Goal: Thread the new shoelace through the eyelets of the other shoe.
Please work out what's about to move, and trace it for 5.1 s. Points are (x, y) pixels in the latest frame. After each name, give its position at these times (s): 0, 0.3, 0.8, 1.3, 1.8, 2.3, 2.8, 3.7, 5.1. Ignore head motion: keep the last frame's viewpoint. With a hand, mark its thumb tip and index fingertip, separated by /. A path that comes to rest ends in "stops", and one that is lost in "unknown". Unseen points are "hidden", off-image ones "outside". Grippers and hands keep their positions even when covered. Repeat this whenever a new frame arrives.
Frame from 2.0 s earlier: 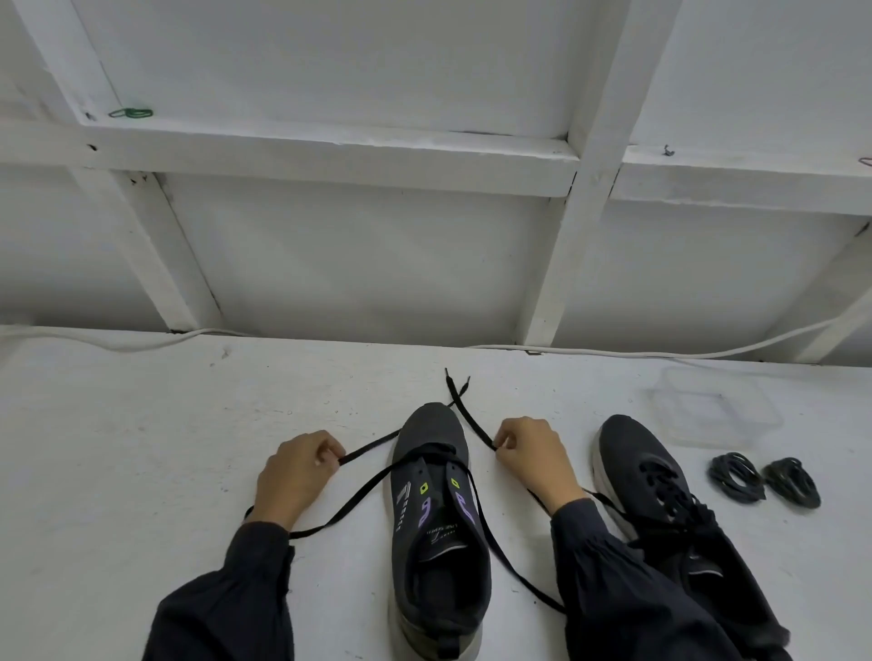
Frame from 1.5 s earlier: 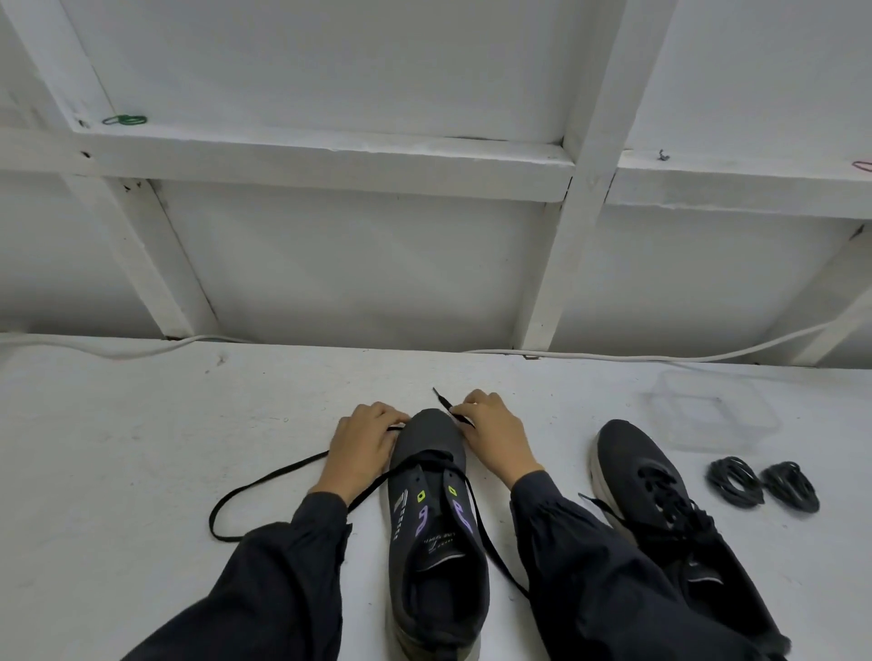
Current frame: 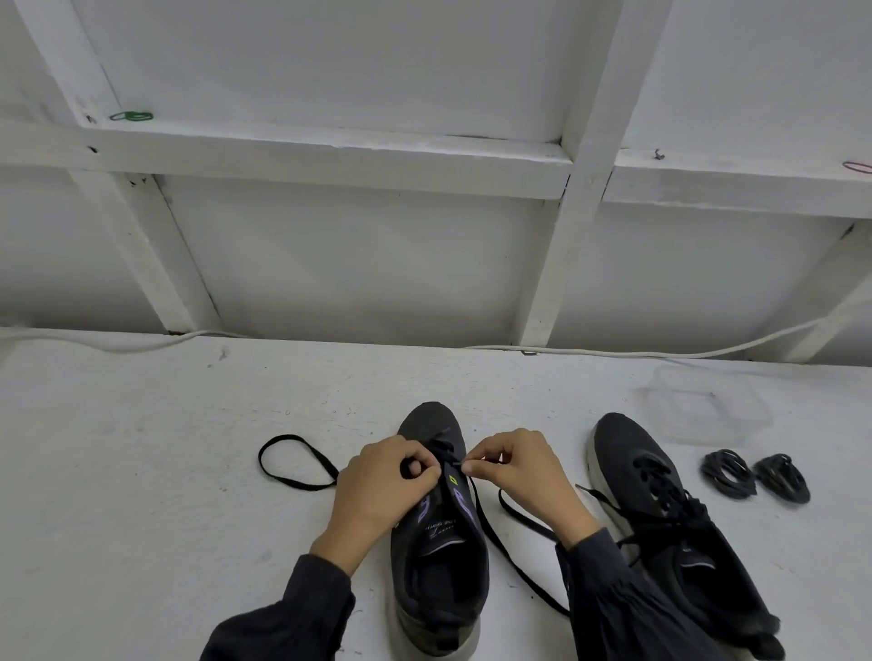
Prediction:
black flat shoelace: (444, 457) (446, 456) (448, 455) (448, 454) (446, 453) (427, 450) stops
left hand: (436, 463)/(438, 467) (445, 468)/(449, 463) (448, 472)/(452, 462) (446, 467)/(450, 459) (444, 464)/(445, 467) (420, 445)/(423, 452) (408, 461)/(414, 454) (410, 464)/(410, 469) (409, 468)/(427, 455)
right hand: (462, 462)/(460, 466) (463, 463)/(462, 466) (463, 460)/(461, 463) (454, 456)/(459, 459) (454, 459)/(459, 452) (433, 466)/(438, 461) (434, 461)/(423, 460) (421, 466)/(427, 456) (439, 447)/(442, 449)

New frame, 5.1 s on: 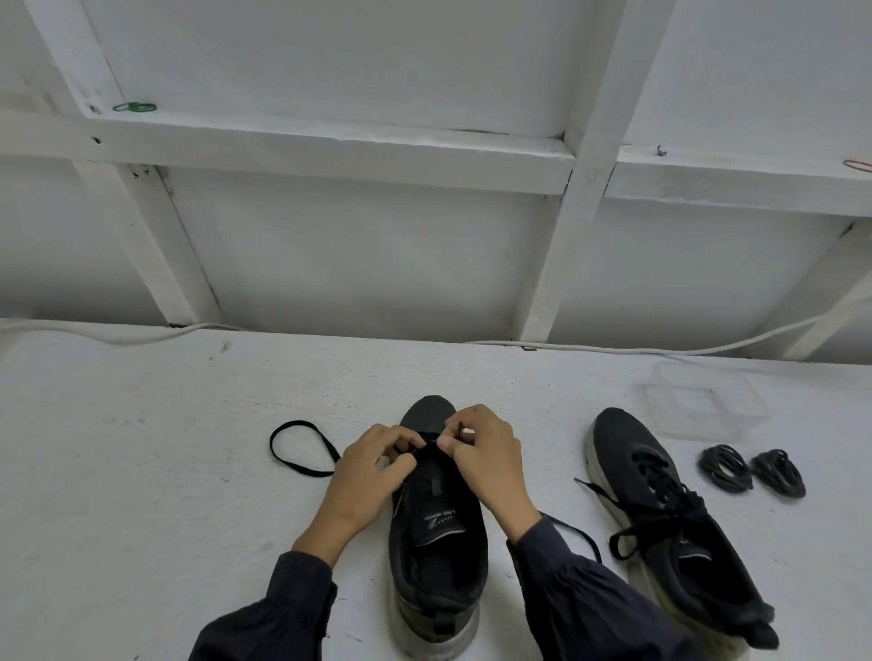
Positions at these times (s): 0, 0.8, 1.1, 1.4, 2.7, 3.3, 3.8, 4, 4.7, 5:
black flat shoelace: (429, 442) (426, 441) (426, 444) (434, 441) (445, 414) (442, 427) (438, 384) (443, 397) (437, 432) (435, 386)
left hand: (411, 459)/(428, 447) (431, 447)/(434, 444) (440, 458)/(441, 442) (442, 459)/(439, 444) (459, 439)/(458, 444) (462, 439)/(460, 437) (463, 445)/(458, 444) (463, 446)/(459, 446) (467, 443)/(454, 450) (462, 447)/(458, 444)
right hand: (440, 440)/(442, 441) (418, 445)/(424, 435) (423, 442)/(430, 441) (434, 433)/(435, 434) (443, 319)/(443, 304) (434, 413)/(442, 422) (453, 288)/(459, 295) (447, 294)/(440, 304) (432, 416)/(447, 425) (445, 325)/(448, 329)

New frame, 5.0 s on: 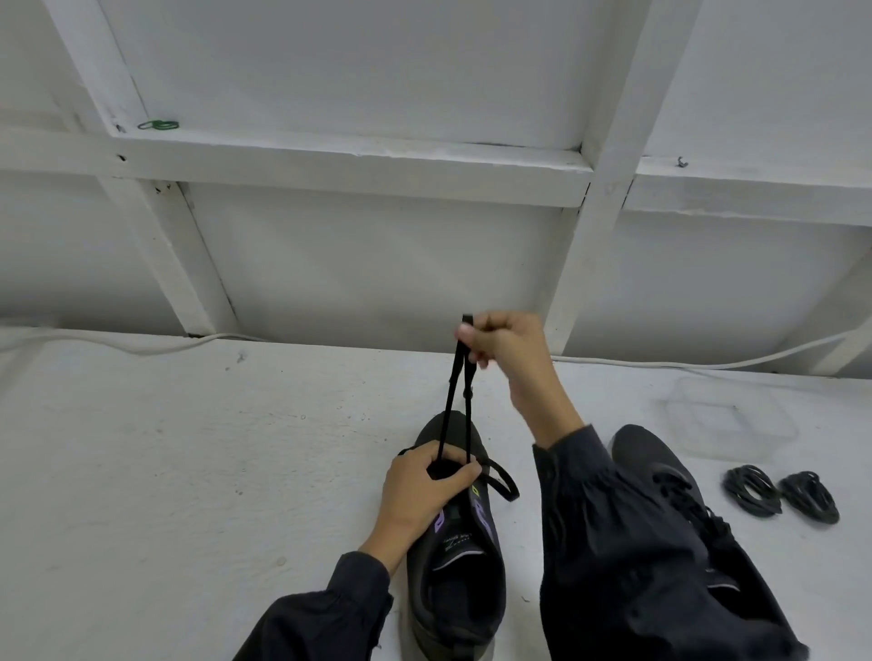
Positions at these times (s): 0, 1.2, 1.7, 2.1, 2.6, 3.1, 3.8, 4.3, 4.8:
black flat shoelace: (450, 402) (454, 420) (451, 409) (457, 382) (459, 379) (472, 401) (446, 466) stops
left hand: (477, 464)/(472, 460) (481, 463)/(474, 460) (486, 474)/(453, 420) (482, 481)/(449, 424) (483, 481)/(454, 437) (446, 400)/(461, 387) (354, 466)/(356, 428) (393, 456)/(399, 457) (349, 454)/(366, 418)
right hand: (460, 340)/(463, 345) (445, 396)/(466, 407) (441, 375)/(453, 389) (452, 324)/(461, 333) (450, 301)/(459, 306) (493, 353)/(478, 331) (538, 457)/(529, 416) (509, 440)/(507, 436) (540, 439)/(540, 404)

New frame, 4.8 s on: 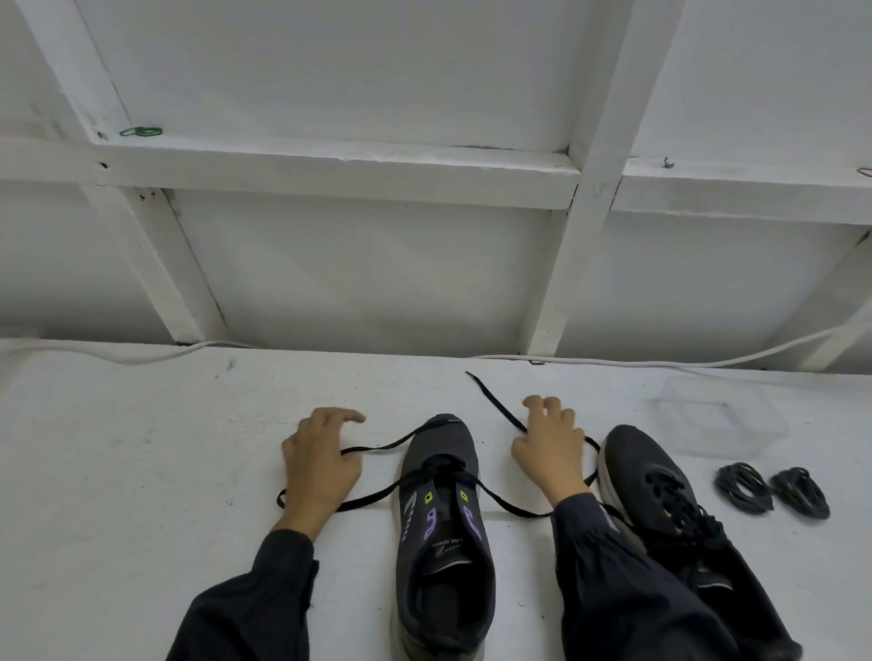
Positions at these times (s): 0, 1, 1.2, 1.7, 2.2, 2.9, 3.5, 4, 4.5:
left hand: (342, 461)/(358, 425) (409, 437)/(424, 430) (420, 479)/(428, 482) (458, 496)/(464, 492) (459, 501)/(463, 502) (437, 485)/(433, 466) (417, 494)/(423, 498) (424, 489)/(430, 498) (423, 490)/(423, 476)
right hand: (533, 441)/(533, 406) (469, 444)/(465, 445) (475, 492)/(474, 497) (481, 492)/(478, 499) (451, 482)/(466, 483) (434, 488)/(454, 491) (447, 483)/(445, 488) (434, 501)/(431, 496) (429, 503)/(426, 492)

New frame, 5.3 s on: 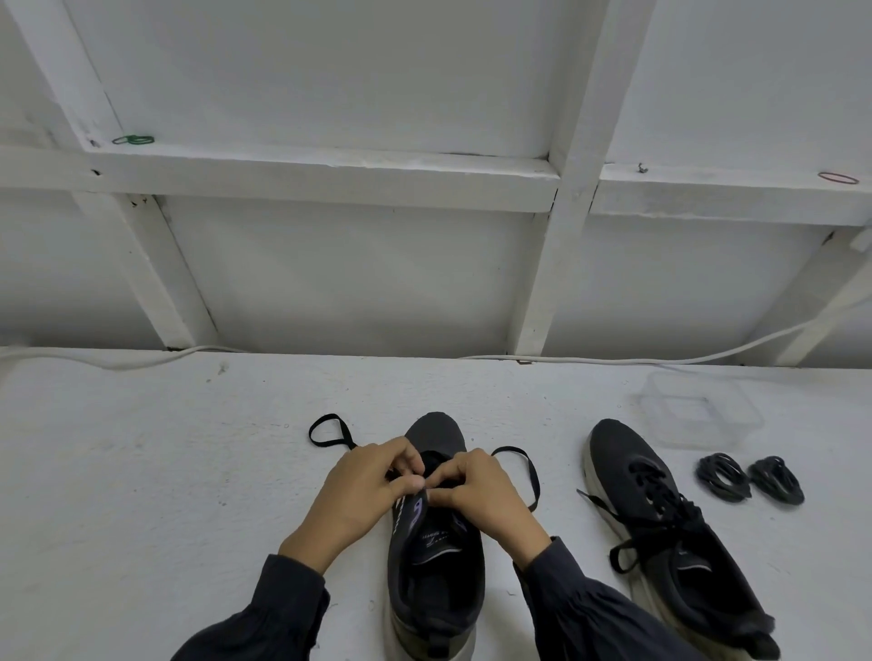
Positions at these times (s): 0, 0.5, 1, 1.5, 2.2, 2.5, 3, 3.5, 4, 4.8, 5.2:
black flat shoelace: (431, 465) (434, 461) (426, 466) (439, 467) (444, 461) (448, 462) (439, 449) (440, 430) (442, 444) (435, 426) (442, 428)
left hand: (427, 481)/(425, 475) (440, 483)/(437, 471) (427, 484)/(417, 467) (442, 478)/(444, 462) (443, 465)/(444, 463) (448, 465)/(416, 394) (469, 471)/(451, 420) (458, 455)/(461, 449) (470, 465)/(469, 447) (454, 442)/(466, 449) (467, 465)/(464, 455)
right hand: (418, 492)/(416, 488) (434, 482)/(426, 480) (431, 489)/(425, 488) (448, 461)/(447, 462) (435, 448)/(426, 440) (436, 453)/(432, 447) (438, 421)/(432, 422) (442, 341)/(442, 319) (426, 417)/(463, 429) (439, 409)/(464, 444) (434, 396)/(460, 404)

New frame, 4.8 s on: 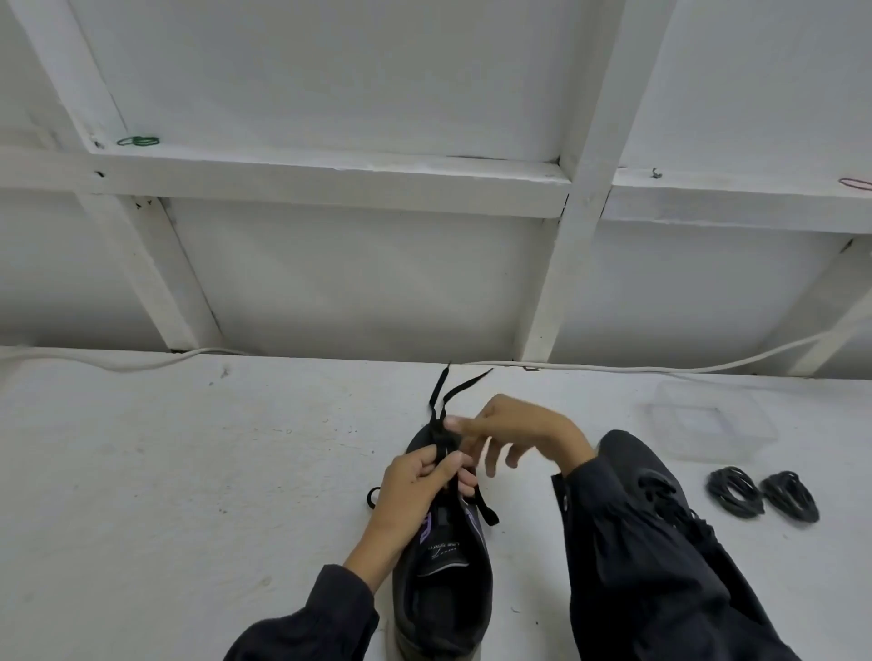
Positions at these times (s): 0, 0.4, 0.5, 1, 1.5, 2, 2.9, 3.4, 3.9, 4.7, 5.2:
black flat shoelace: (440, 436) (447, 440) (450, 414) (455, 399) (458, 358) (445, 402) (443, 424) (440, 483) stops
left hand: (459, 453)/(472, 461) (472, 478)/(469, 467) (475, 484)/(470, 469) (485, 488)/(475, 447) (479, 491)/(470, 462) (449, 441)/(463, 444) (468, 459)/(459, 453) (350, 471)/(341, 457) (385, 452)/(396, 440) (386, 446)/(402, 443) (373, 448)/(384, 432)
right hand: (444, 419)/(469, 455) (440, 406)/(465, 415) (450, 362)/(473, 371) (455, 330)/(459, 342) (470, 255)/(474, 261) (449, 349)/(464, 385) (427, 404)/(440, 406) (555, 477)/(530, 446) (497, 449)/(482, 431) (484, 442)/(479, 443) (490, 446)/(487, 448)

